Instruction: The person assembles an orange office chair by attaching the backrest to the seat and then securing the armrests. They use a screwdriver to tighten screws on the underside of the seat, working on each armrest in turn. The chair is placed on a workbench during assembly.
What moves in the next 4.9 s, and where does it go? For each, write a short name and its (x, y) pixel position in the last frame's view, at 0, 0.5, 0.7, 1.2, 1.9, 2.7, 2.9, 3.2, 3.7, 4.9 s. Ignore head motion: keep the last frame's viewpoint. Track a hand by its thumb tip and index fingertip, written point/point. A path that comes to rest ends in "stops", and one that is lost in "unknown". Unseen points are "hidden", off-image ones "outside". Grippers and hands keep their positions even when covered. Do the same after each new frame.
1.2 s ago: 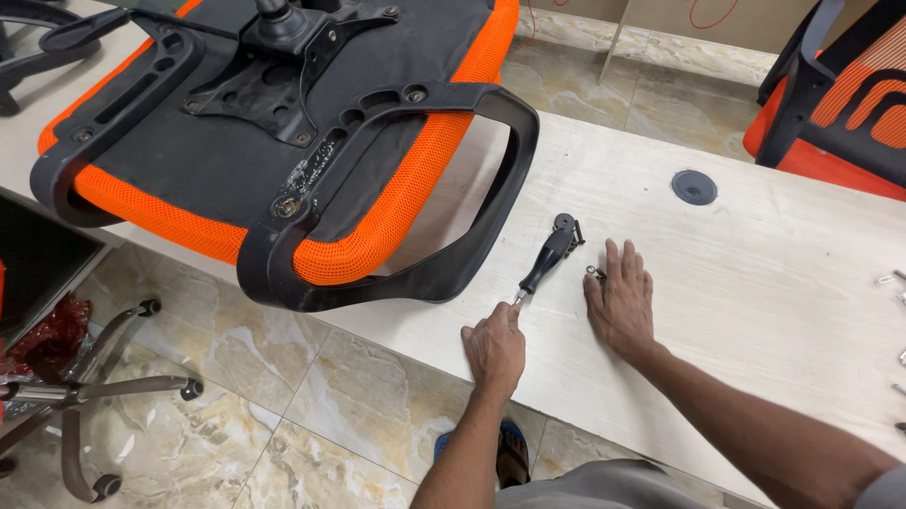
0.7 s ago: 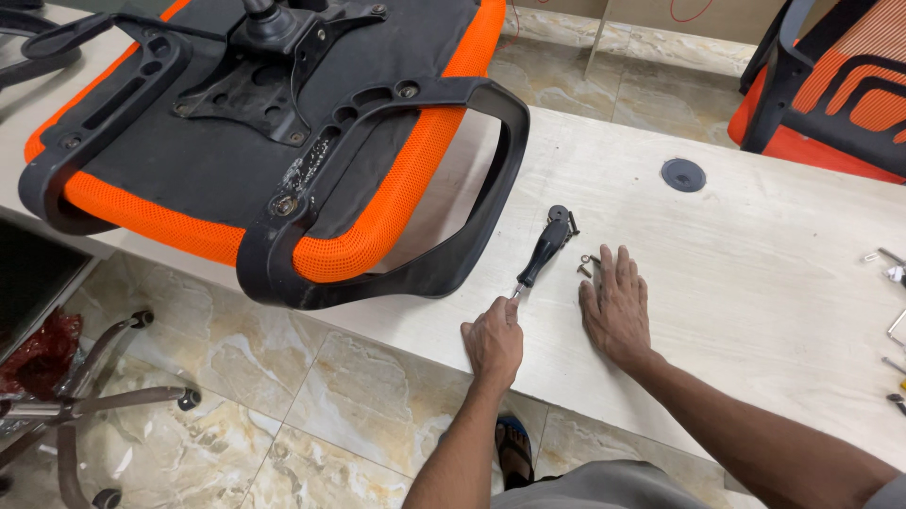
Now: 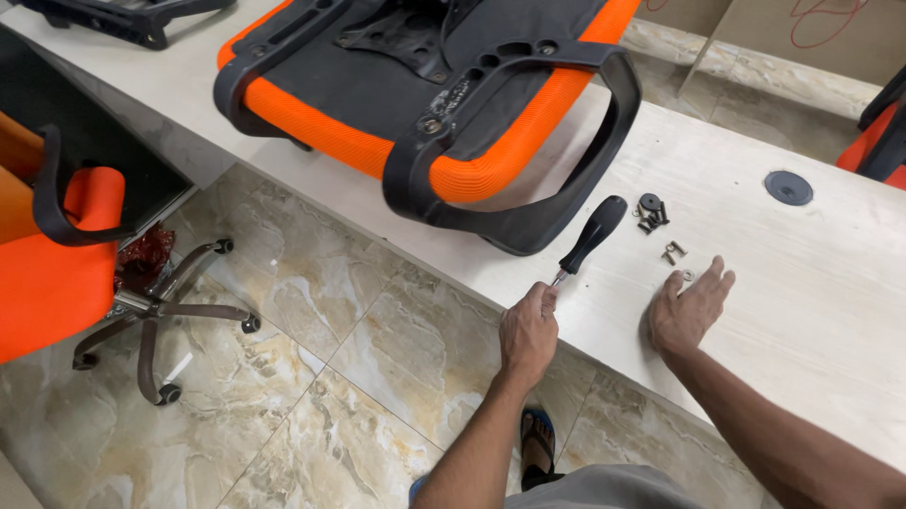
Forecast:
black-handled screwdriver: (575, 259) (371, 260) (284, 229) (279, 113) (333, 76) (445, 162) (413, 162) (347, 175) (356, 191) (620, 88)
orange office chair seat with armrests and base: (432, 42) (432, 42) (432, 42) (432, 42) (410, 25) (404, 10) outside (357, 9) (337, 20) (378, 23)
left hand: (555, 289)/(554, 298) (346, 304)/(371, 307) (265, 276)/(304, 289) (220, 138)/(245, 139) (232, 37)/(219, 13) (231, 37)/(237, 33) (220, 23)/(234, 28) outside/(209, 5) (318, 99)/(314, 42) (250, 91)/(238, 89)
right hand: (673, 270)/(717, 256) (384, 234)/(379, 238) (273, 209)/(283, 207) (249, 79)/(272, 98) (319, 57)/(332, 68) (452, 109)/(445, 137) (415, 112)/(412, 140) (346, 126)/(346, 155) (339, 146)/(356, 177) (611, 41)/(611, 61)

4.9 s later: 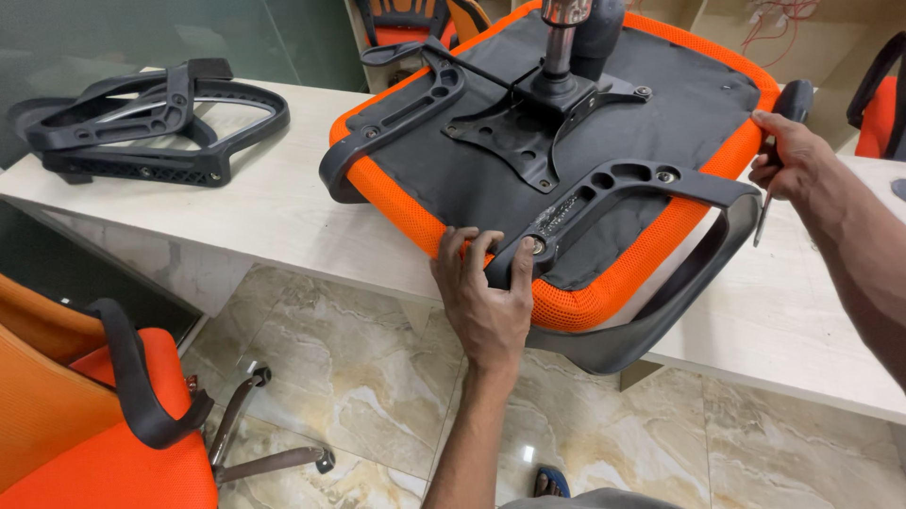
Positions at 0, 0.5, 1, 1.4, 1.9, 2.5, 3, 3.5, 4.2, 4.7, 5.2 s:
black-handled screwdriver: (777, 153) (785, 152) outside outside outside outside outside outside outside outside outside
left hand: (535, 245)/(502, 242) (631, 140)/(623, 133) (675, 72)/(672, 63) (653, 50)/(659, 6) (652, 45)/(663, 13) (669, 32)/(673, 35) (668, 33)/(669, 45) (663, 35)/(673, 33) (677, 22)/(677, 28) (661, 28)/(679, 18) (676, 20)/(679, 26)
right hand: (757, 114)/(759, 130) (771, 106)/(770, 124) outside outside outside outside outside outside outside outside outside

